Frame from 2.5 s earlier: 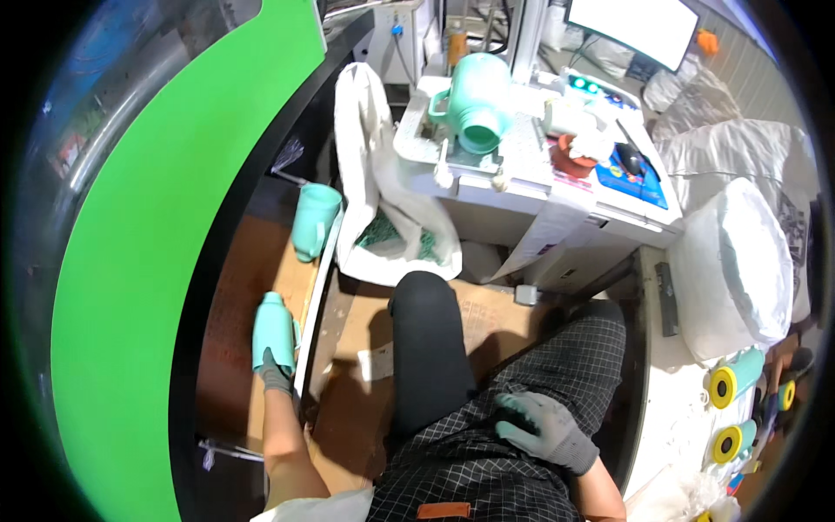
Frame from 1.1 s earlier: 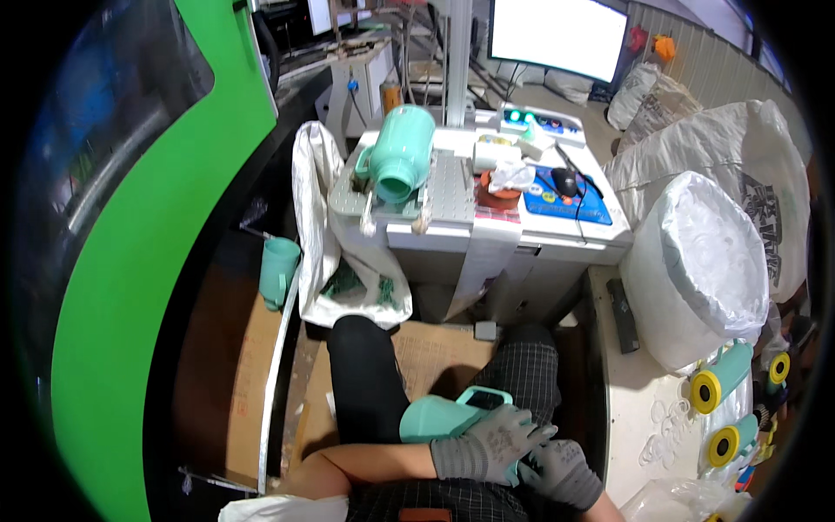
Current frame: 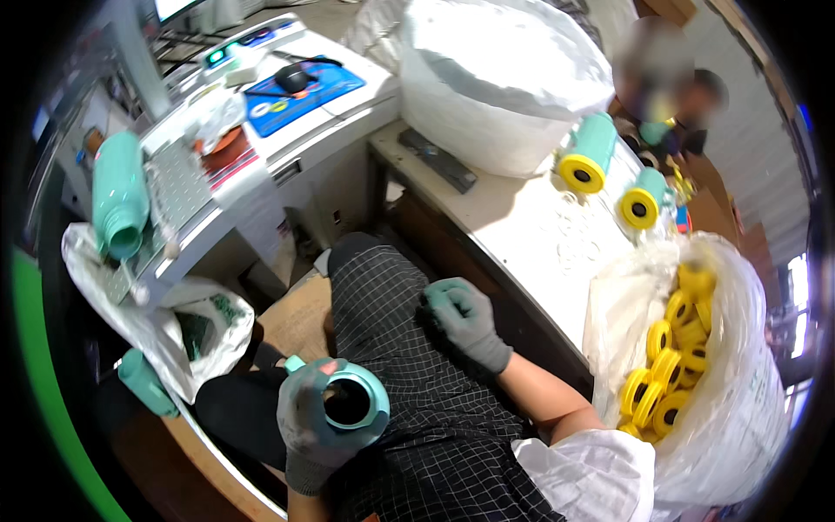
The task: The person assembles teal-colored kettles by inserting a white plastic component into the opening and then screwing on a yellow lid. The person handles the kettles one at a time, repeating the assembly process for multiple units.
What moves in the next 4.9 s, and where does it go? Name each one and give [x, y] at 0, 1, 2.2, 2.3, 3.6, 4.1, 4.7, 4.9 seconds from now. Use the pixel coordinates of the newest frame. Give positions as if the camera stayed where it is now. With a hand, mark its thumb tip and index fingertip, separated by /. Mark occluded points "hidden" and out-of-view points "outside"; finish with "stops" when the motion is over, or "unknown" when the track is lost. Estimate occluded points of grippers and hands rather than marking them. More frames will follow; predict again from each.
teal kettle: [347, 402] [362, 390] [343, 405] [345, 404] [361, 374] [361, 374] [364, 366] [347, 352]
small red and white sticker: hidden hidden hidden hidden [314, 258] [314, 260] [320, 328] [324, 356]
left hand: [380, 409]/[334, 367] [381, 399]/[367, 378] [351, 363]/[340, 350] [354, 361]/[344, 351] [283, 275]/[255, 258] [306, 269]/[298, 263] [464, 396]/[465, 381] [329, 379]/[327, 374]
right hand: [431, 302]/[430, 297] [378, 342]/[360, 309] [375, 390]/[366, 373] [376, 389]/[370, 372] [326, 257]/[309, 254] [327, 270]/[306, 262] [456, 359]/[436, 337] [429, 391]/[418, 325]

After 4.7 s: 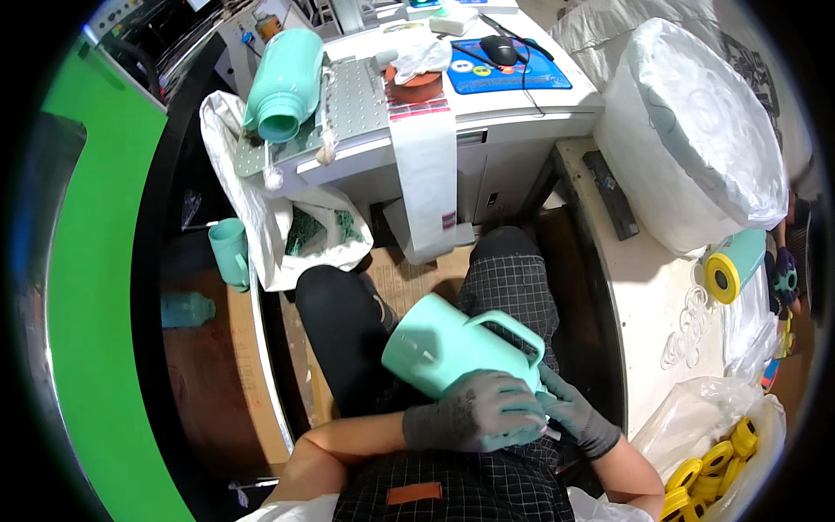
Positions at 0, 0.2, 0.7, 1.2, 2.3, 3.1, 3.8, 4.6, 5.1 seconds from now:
teal kettle: [457, 352] [449, 331] [413, 343] [405, 331] [282, 81] stops
teal kettle: [286, 82] [286, 82] [286, 82] [286, 82] [375, 370] [395, 357] [381, 335] [470, 344] [480, 344]
yellow lid: hidden hidden hidden hidden hidden hidden [695, 456] [578, 352] [594, 344]
small red and white sticker: [443, 300] [434, 329] [359, 336] [382, 299] hidden hidden hidden hidden hidden
left hand: [527, 429]/[538, 417] [426, 352]/[426, 346] [351, 337]/[353, 339] [352, 308]/[320, 275] [388, 361]/[352, 318] [340, 331]/[321, 280] [316, 289]/[311, 257] [367, 308]/[388, 300] [339, 304]/[358, 297]
right hand: [537, 390]/[529, 358] [498, 406]/[524, 341] [457, 415]/[481, 349] [476, 391]/[495, 322] [294, 136]/[269, 96] [534, 309]/[573, 272] [690, 461]/[696, 462] [533, 398]/[568, 337] [571, 372]/[583, 329]

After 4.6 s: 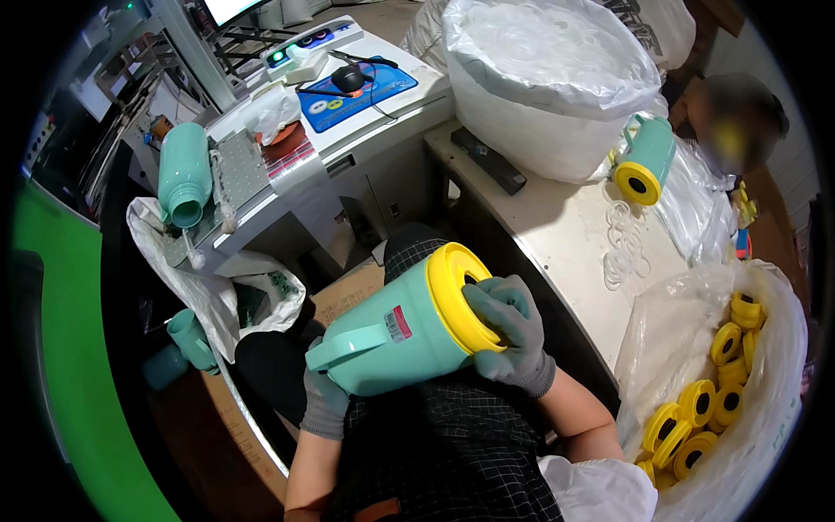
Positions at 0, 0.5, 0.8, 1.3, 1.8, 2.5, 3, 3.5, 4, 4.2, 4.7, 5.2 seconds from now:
teal kettle: [395, 334] [393, 327] [506, 281] [711, 205] [703, 162] stops
teal kettle with yellow lid: [646, 161] [646, 161] [646, 161] [646, 161] [675, 140] stops
yellow lid: [466, 298] [486, 287] [615, 253] [692, 228] [701, 183] stops
small bunch of white rings: hidden hidden hidden hidden hidden hidden [614, 134] [605, 136] [591, 121] [583, 120] [619, 147] [589, 201]
left hand: [316, 342]/[331, 329] [285, 343]/[298, 332] [403, 339]/[381, 287] [578, 292]/[573, 252] [574, 295]/[571, 260] [573, 296]/[571, 263] [571, 299]/[576, 262] [570, 300]/[575, 262] [569, 299]/[577, 261] [568, 299]/[577, 261] [575, 292]/[575, 262] [573, 291]/[574, 259]
right hand: [461, 358]/[469, 292] [494, 323]/[488, 281] [610, 275]/[588, 260] [690, 227]/[694, 220] [670, 171]/[694, 154] [613, 134]/[615, 130] [619, 132]/[620, 128] [606, 138]/[606, 138] [594, 124]/[594, 117] [581, 127]/[582, 122] [617, 143]/[616, 138] [607, 205]/[601, 187]

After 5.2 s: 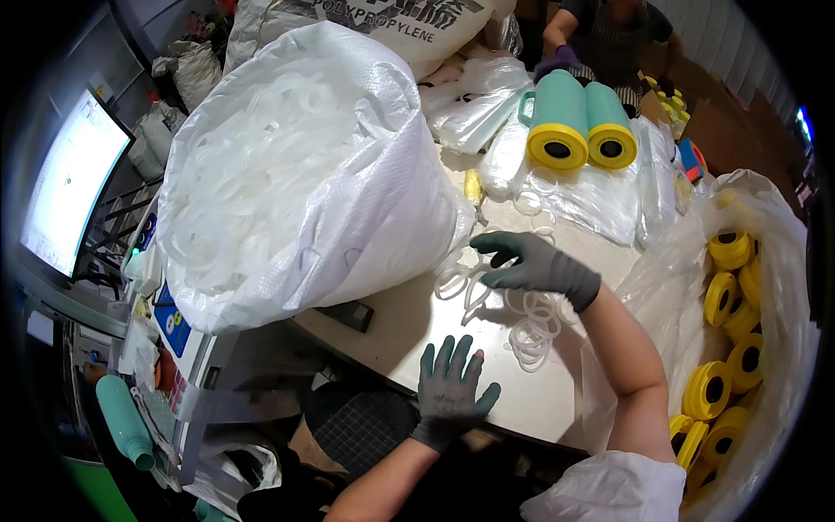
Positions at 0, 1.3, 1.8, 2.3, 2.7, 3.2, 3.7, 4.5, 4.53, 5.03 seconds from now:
small bunch of white rings: [463, 282] [447, 306] stops
large bunch of white rings: hidden hidden hidden hidden [212, 221] [202, 176] [192, 123] outside outside [501, 253]
left hand: [492, 385]/[477, 353] [498, 389]/[486, 360] [484, 402]/[476, 373] [483, 401]/[476, 374] [476, 402]/[468, 377] [477, 400]/[469, 375] [477, 399]/[468, 372] [470, 403]/[461, 382] [466, 403]/[458, 382] [466, 405]/[457, 388]
right hand: [486, 276]/[475, 246] [245, 259]/[197, 184] [279, 258]/[247, 194] [281, 242]/[254, 203] [274, 212]/[256, 174] [261, 137]/[258, 88] [262, 80]/[281, 26] outside outside [492, 243]/[512, 201]

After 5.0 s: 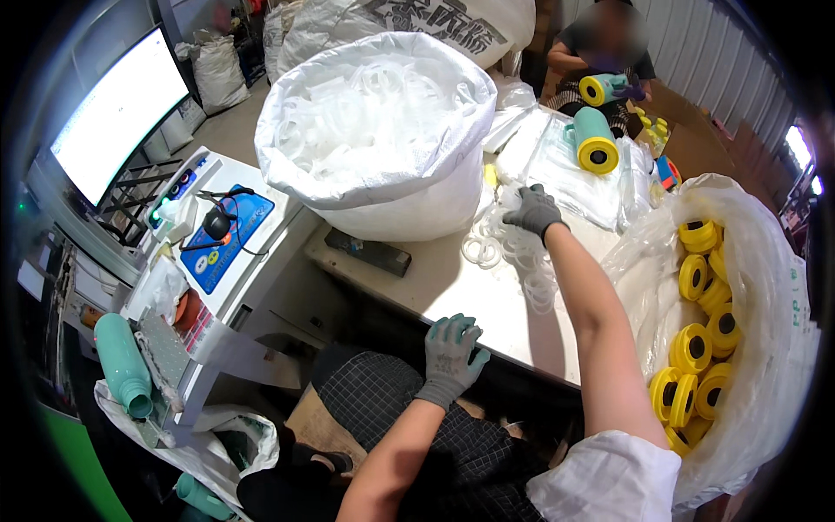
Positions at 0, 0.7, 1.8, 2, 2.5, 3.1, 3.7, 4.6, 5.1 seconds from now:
teal kettle: [202, 496] [202, 496] [202, 496] [202, 496] [211, 508] [279, 482] [366, 486] [309, 520] [316, 508]
left hand: [485, 353]/[478, 335] [487, 351]/[481, 331] [273, 459]/[258, 456] [240, 495]/[227, 502] [228, 509]/[225, 507] [281, 519]/[267, 518] [414, 479]/[361, 450] [362, 520]/[312, 465] [349, 516]/[300, 481]
right hand: [505, 221]/[520, 192] [514, 184]/[538, 168] [370, 372]/[351, 348] [366, 382]/[346, 360] [356, 387]/[339, 367] [258, 421]/[254, 438] [383, 487]/[362, 460] [390, 379]/[382, 364] [316, 440]/[312, 427]

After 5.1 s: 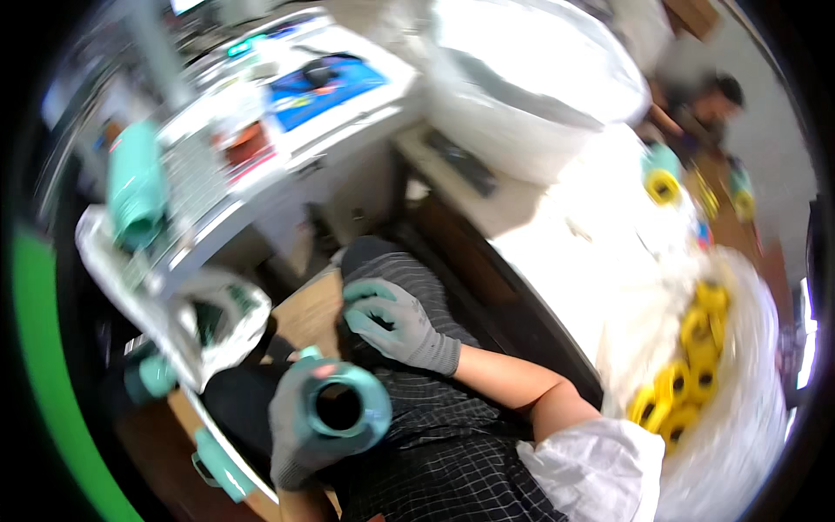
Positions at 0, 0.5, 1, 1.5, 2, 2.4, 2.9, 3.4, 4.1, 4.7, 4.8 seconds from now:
teal kettle: [342, 407] [382, 379] [387, 374] [376, 381] [377, 377] [368, 390] [382, 367] stops
white label backing strip: [264, 222] [264, 222] [264, 222] [264, 222] [264, 222] [264, 222] [264, 222] [304, 214] [295, 214] [297, 241] [297, 237]
small red and white sticker: hidden hidden hidden hidden hidden hidden hidden hidden [347, 263] [244, 363] [244, 365]
white plastic ring: hidden hidden [612, 256] [370, 327] hidden hidden hidden hidden hidden hidden hidden
left hand: [364, 427]/[329, 368] [383, 391]/[363, 332] [402, 383]/[379, 324] [400, 386]/[378, 356] [378, 372]/[371, 341] [364, 332]/[367, 315] [409, 284]/[394, 259] [327, 277]/[325, 261] [342, 272]/[329, 266] [242, 363]/[236, 370] [242, 365]/[220, 367]
right hand: [357, 323]/[358, 308] [614, 267]/[618, 260] [616, 252]/[618, 249] [389, 386]/[384, 349] [381, 407]/[378, 368] [386, 383]/[390, 357] [411, 367]/[421, 348] [444, 286]/[441, 251] [359, 274]/[344, 263] [366, 277]/[350, 272] [365, 276]/[351, 272]

